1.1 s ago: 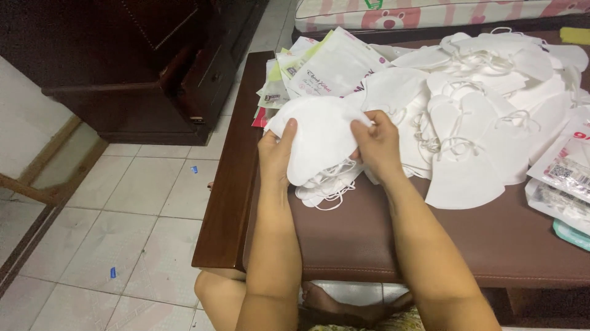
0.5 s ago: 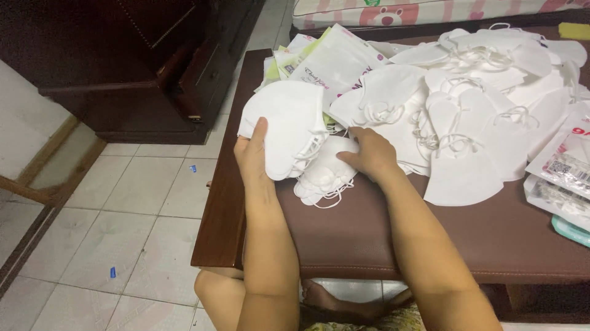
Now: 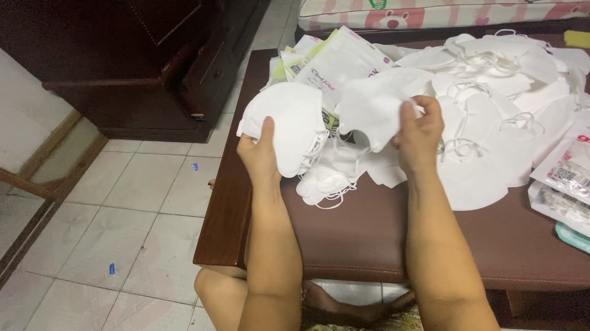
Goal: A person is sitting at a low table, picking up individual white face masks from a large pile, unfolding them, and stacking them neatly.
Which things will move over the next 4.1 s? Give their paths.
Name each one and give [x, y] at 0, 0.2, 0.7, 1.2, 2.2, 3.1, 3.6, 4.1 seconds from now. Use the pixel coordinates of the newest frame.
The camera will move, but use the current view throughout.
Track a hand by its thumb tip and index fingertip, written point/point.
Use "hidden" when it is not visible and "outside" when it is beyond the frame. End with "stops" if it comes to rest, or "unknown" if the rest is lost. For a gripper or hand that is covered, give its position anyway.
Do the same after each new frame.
stack of white face masks: [286, 127] [298, 133] [287, 132] [281, 129] [297, 137] [286, 133] [301, 138] [318, 157]
white face mask: [380, 106] [354, 118] [289, 121] [282, 120] hidden hidden hidden hidden
white face mask: [334, 170] [334, 170] [334, 170] [378, 97] [302, 125] [289, 124] hidden hidden
white face mask: hidden hidden hidden [334, 165] [336, 167] [382, 102] [363, 126] [333, 133]
left hand: [268, 117]/[261, 118] [287, 119]/[280, 118] [266, 118]/[261, 117] [262, 115]/[253, 116] [276, 117]/[268, 115] [267, 117]/[256, 115] [287, 122]/[276, 118] [310, 125]/[306, 125]
right hand: [411, 104]/[414, 101] [386, 108]/[390, 104] [346, 153]/[356, 131] [401, 109]/[407, 105] [348, 169]/[359, 150] [426, 100]/[425, 98] [387, 111]/[389, 108] [367, 122]/[367, 121]

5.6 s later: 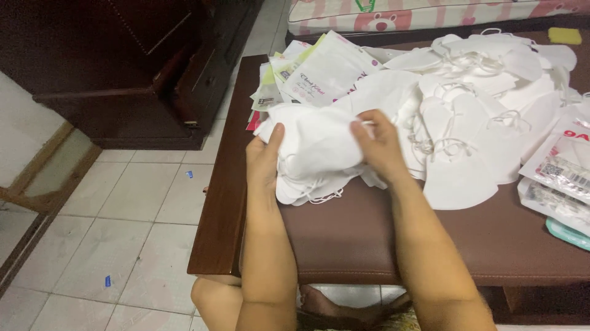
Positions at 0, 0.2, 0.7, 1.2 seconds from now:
stack of white face masks: [297, 156] [309, 164] [273, 136] [276, 137]
white face mask: [324, 141] [312, 155] [275, 130] hidden
white face mask: hidden hidden [319, 172] [365, 140]
left hand: [279, 129]/[276, 127] [303, 135]/[294, 130] [247, 124]/[244, 126] [256, 121]/[246, 120]
right hand: [357, 123]/[359, 119] [340, 127]/[341, 129] [328, 168]/[341, 147] [384, 120]/[391, 111]

